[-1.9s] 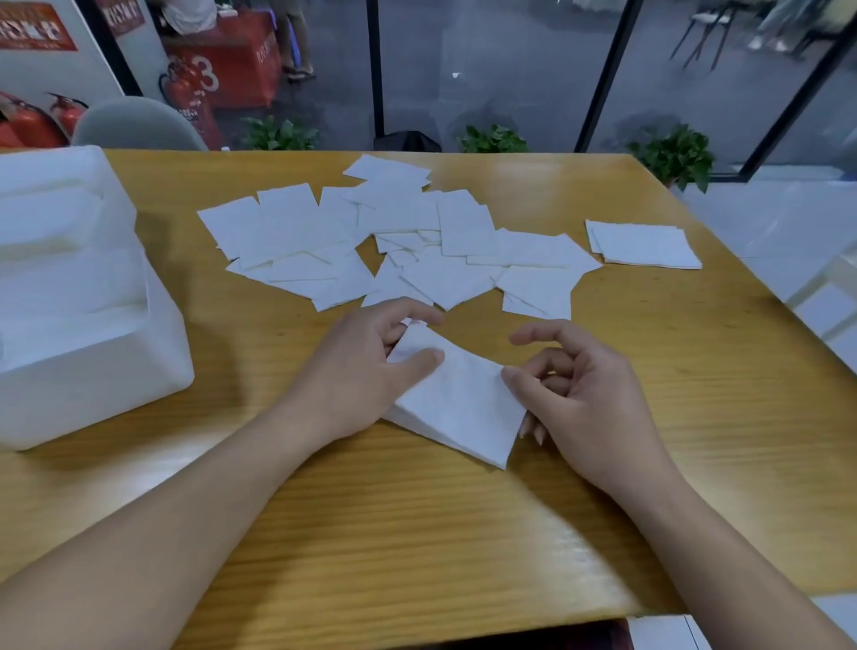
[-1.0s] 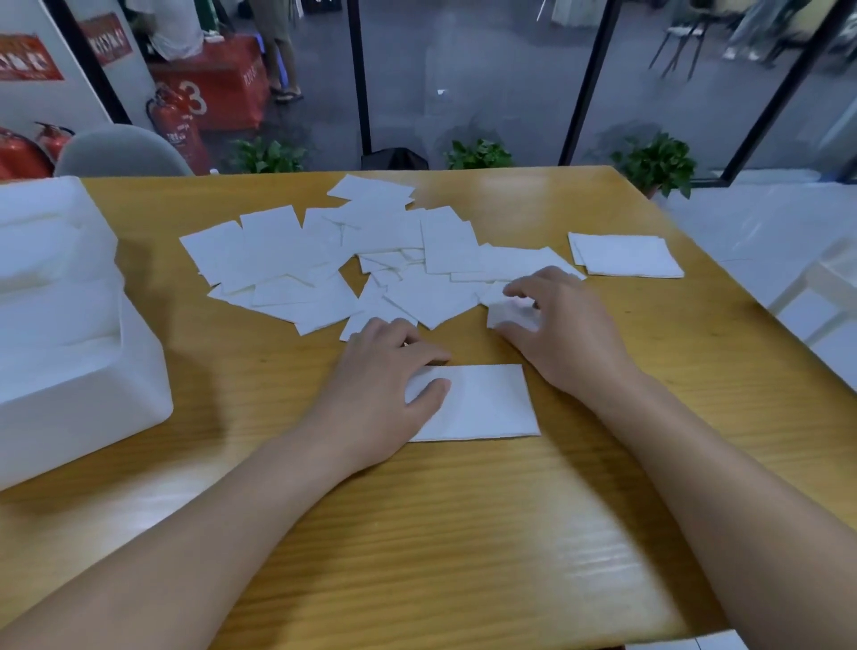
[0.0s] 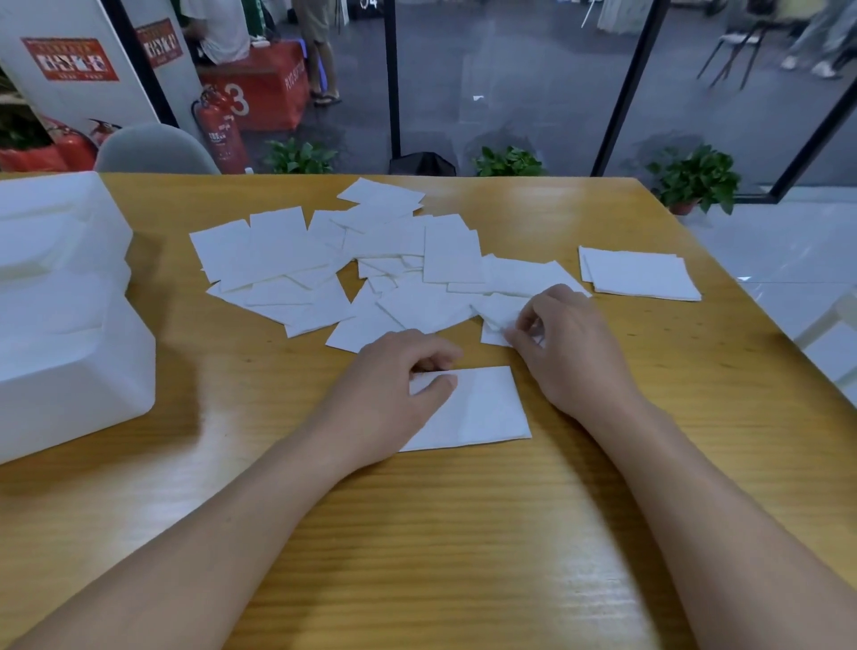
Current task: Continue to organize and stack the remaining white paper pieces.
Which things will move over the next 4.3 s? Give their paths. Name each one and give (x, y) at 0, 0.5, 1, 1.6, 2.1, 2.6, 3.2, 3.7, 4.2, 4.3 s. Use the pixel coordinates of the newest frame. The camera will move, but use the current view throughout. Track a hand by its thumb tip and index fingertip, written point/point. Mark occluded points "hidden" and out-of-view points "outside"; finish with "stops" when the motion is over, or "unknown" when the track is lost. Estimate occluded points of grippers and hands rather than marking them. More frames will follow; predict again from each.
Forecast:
white paper piece: (505, 314) (470, 322) (446, 369) (442, 423) (442, 423) (442, 423) hidden hidden hidden hidden
white paper piece: (497, 336) (497, 336) (497, 336) (497, 336) (482, 332) (450, 373) (435, 407) (451, 422) (444, 428) (438, 439)
left hand: (451, 374)/(464, 359) (443, 328)/(451, 304) (411, 334)/(430, 318) (419, 373)/(404, 362) (435, 362)/(441, 338) (406, 356)/(423, 315) (391, 358)/(416, 345) (410, 384)/(406, 388) (418, 415)/(412, 389) (415, 419)/(410, 395)
right hand: (511, 329)/(525, 333) (477, 341)/(485, 356) (479, 330)/(468, 316) (500, 347)/(512, 346) (487, 344)/(494, 359) (481, 360)/(475, 352) (465, 358)/(458, 358) (480, 383)/(495, 383) (526, 406)/(518, 384) (523, 397)/(520, 386)

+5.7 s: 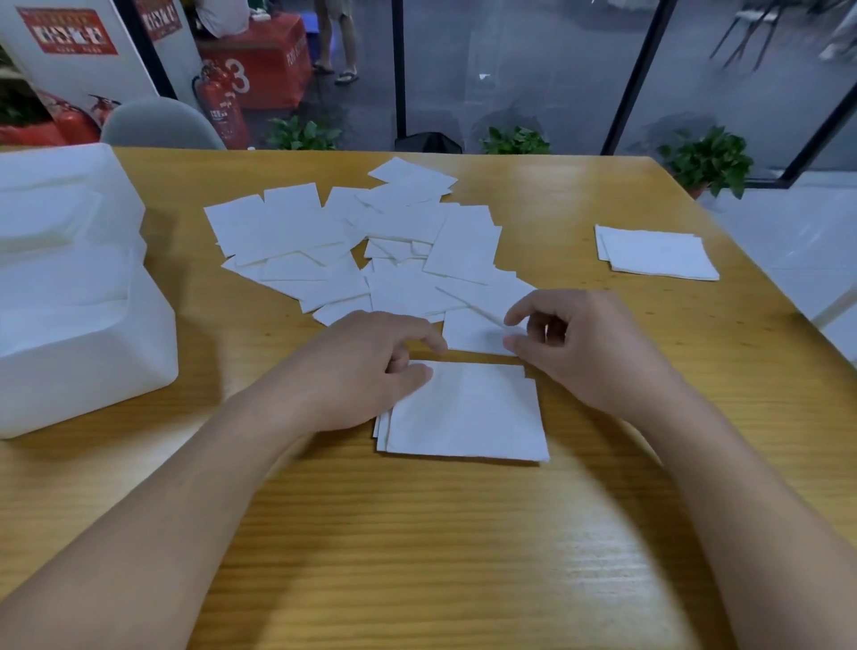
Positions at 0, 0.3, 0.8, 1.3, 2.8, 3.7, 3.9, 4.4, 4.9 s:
white paper piece: (493, 296) (495, 300) (454, 289) (458, 331) (464, 414) hidden hidden hidden hidden
white paper piece: (477, 334) (477, 334) (477, 334) hidden (454, 337) (463, 405) (455, 411) stops
white paper piece: hidden hidden hidden hidden hidden (430, 294) (430, 294) (423, 289) (459, 359)
left hand: (429, 366)/(443, 354) (433, 358)/(432, 343) (391, 257)/(410, 272) (426, 322)/(430, 281) (445, 306)/(447, 319) (433, 374)/(424, 342) (428, 348)/(409, 350) (379, 249)/(383, 263) (441, 321)/(426, 259)
right hand: (511, 340)/(513, 328) (525, 333)/(527, 331) (518, 313)/(512, 312) (504, 313)/(507, 279) (482, 332)/(482, 337) (485, 355)/(496, 347) (475, 328)/(475, 311) (494, 309)/(489, 311) (490, 322)/(491, 291)

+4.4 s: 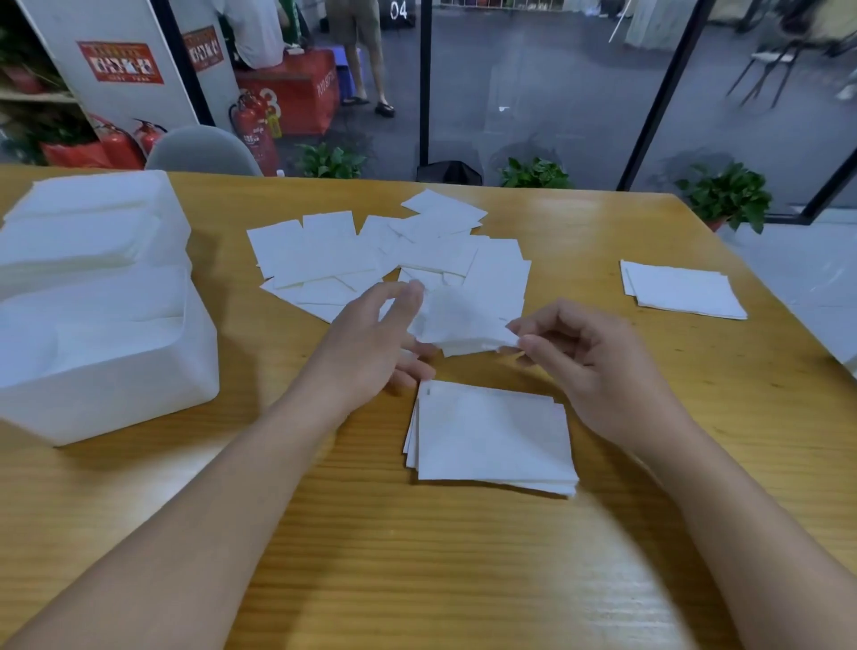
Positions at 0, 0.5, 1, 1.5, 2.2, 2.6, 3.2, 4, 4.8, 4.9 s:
white paper piece: (462, 320) (499, 391) (501, 438) (499, 448) (499, 448) hidden hidden hidden hidden hidden
white paper piece: hidden (479, 330) (479, 330) (472, 333) (490, 382) (494, 431) (494, 430) hidden hidden hidden
white paper piece: hidden hidden hidden hidden hidden (479, 341) (463, 323) (502, 406) (490, 430) (490, 430)
white paper piece: (497, 285) (497, 285) (497, 285) (497, 285) (497, 285) (497, 285) (497, 285) (497, 285) (509, 313) (510, 318)
left hand: (420, 281)/(420, 292) (479, 352)/(464, 291) (474, 410)/(471, 344) (463, 391)/(464, 362) (488, 367)/(485, 336) (471, 414)/(465, 361) (436, 317)/(438, 317) (479, 370)/(485, 346) (468, 364)/(473, 348) (464, 351)/(474, 330)
right hand: (527, 341)/(523, 344) (526, 355)/(524, 323) (522, 382)/(529, 363) (509, 347)/(508, 357) (523, 344)/(507, 329) (525, 390)/(535, 376) (528, 342)/(520, 348) (531, 386)/(525, 347) (526, 341)/(529, 348) (525, 340)/(527, 349)

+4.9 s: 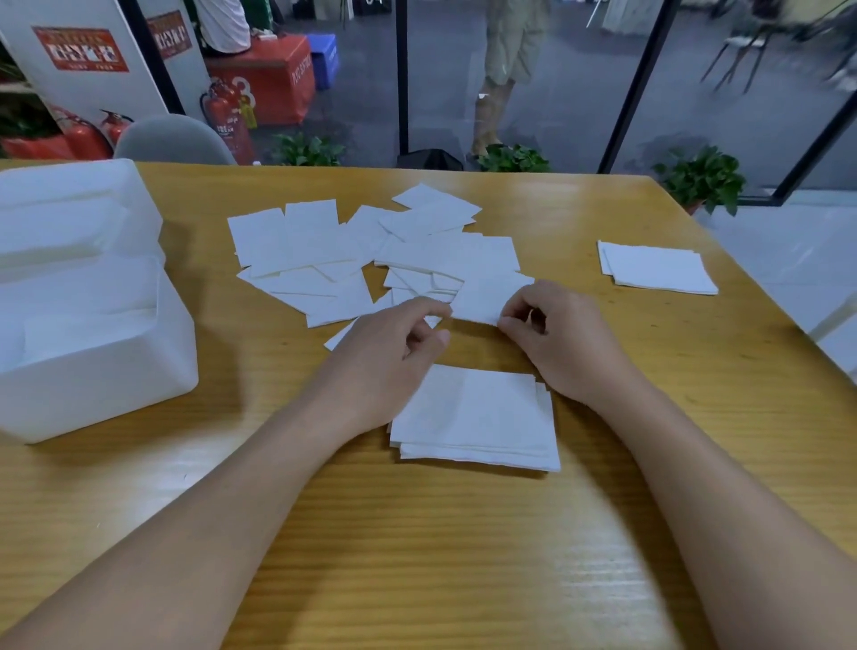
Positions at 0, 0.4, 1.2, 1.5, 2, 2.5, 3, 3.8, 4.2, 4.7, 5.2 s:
white paper piece: (489, 298) (462, 325) (478, 400) (475, 401) (475, 401) (475, 401) (475, 401) hidden hidden hidden hidden
white paper piece: (660, 268) (660, 268) (660, 268) (660, 268) (615, 291) (543, 328) (504, 319) (474, 410) (472, 416) (472, 416) hidden
white paper piece: (604, 259) (604, 259) (604, 259) (604, 259) (555, 292) (502, 332) (497, 336) (488, 343) (496, 342) (485, 340) (473, 410)
left hand: (444, 332)/(454, 312) (458, 318)/(447, 318) (461, 379)/(444, 342) (478, 367)/(468, 351) (480, 378)/(473, 365) (479, 382)/(472, 371) (466, 284)/(478, 304) (445, 384)/(434, 355) (445, 386)/(434, 371) (441, 317)/(410, 262) (460, 405)/(454, 337)
right hand: (505, 320)/(508, 329) (497, 316)/(490, 286) (523, 326)/(533, 324) (555, 305)/(569, 286) (562, 329)/(581, 319) (538, 342)/(541, 349) (512, 322)/(516, 328) (513, 391)/(519, 359) (535, 341)/(545, 343) (532, 340)/(542, 322) (493, 417)/(510, 357)

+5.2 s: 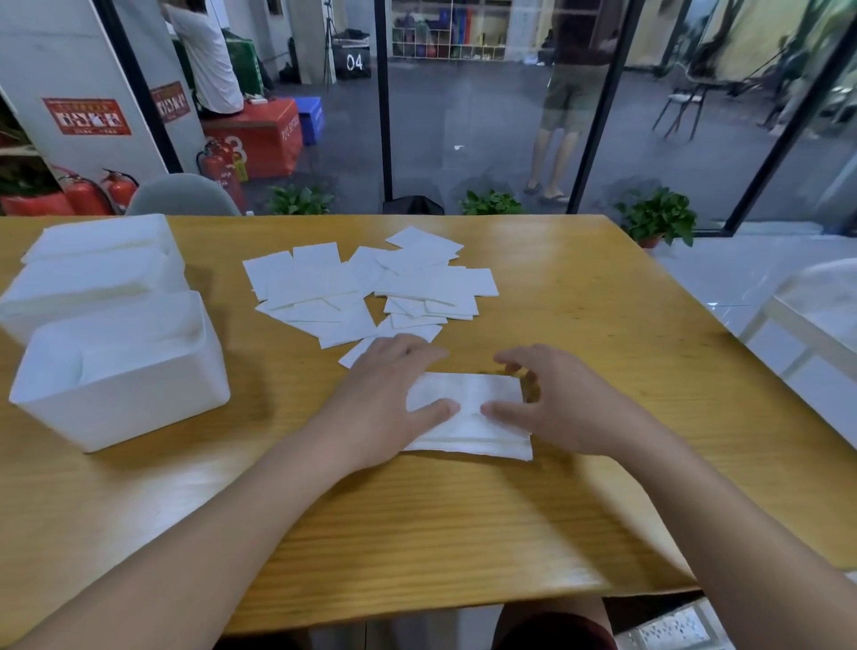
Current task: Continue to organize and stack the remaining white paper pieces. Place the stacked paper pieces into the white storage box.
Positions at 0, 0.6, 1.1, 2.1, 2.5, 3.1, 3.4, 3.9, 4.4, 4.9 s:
stack of white paper pieces: (466, 417) (457, 389) (456, 392) (446, 410) (440, 411) (318, 428) (142, 365) (116, 344) (133, 348) (131, 349)
left hand: (455, 399)/(447, 347) (453, 381)/(401, 300) (444, 405)/(379, 304) (424, 426)/(406, 360) (412, 414)/(391, 357) (266, 414)/(232, 343) (58, 341)/(7, 316) (69, 336)/(60, 321) (127, 358)/(97, 366) (161, 285)/(164, 277)
right hand: (482, 408)/(493, 362) (475, 404)/(470, 375) (468, 402)/(491, 335) (488, 361)/(481, 352) (460, 395)/(476, 343) (370, 411)/(392, 360) (210, 345)/(223, 348) (156, 335)/(168, 329) (158, 347)/(170, 325) (188, 319)/(190, 288)

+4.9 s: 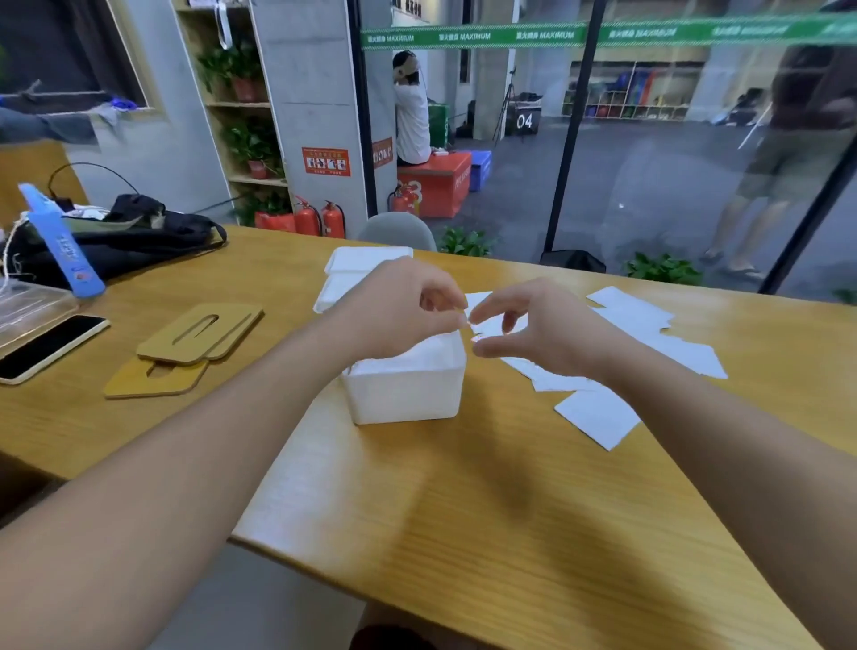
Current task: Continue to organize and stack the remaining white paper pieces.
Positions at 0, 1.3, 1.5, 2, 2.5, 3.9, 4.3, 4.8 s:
white paper piece: (601, 415) (638, 453) (643, 457) (643, 457) (643, 457) (657, 488) (652, 505) (652, 505)
white paper piece: hidden (619, 381) (619, 385) (605, 390) (589, 402) (689, 429) (660, 448) (647, 483)
left hand: (465, 315)/(466, 308) (614, 435)/(625, 435) (612, 418)/(620, 416) (620, 397)/(608, 367) (569, 386)/(579, 345) (592, 476)/(608, 471) (615, 417)/(615, 397) (604, 443)/(608, 428)
right hand: (474, 345)/(474, 319) (620, 390)/(622, 395) (629, 387)/(628, 398) (621, 401)/(611, 407) (649, 419)/(632, 392) (701, 423)/(695, 419) (672, 427)/(669, 425) (678, 472)/(700, 467)

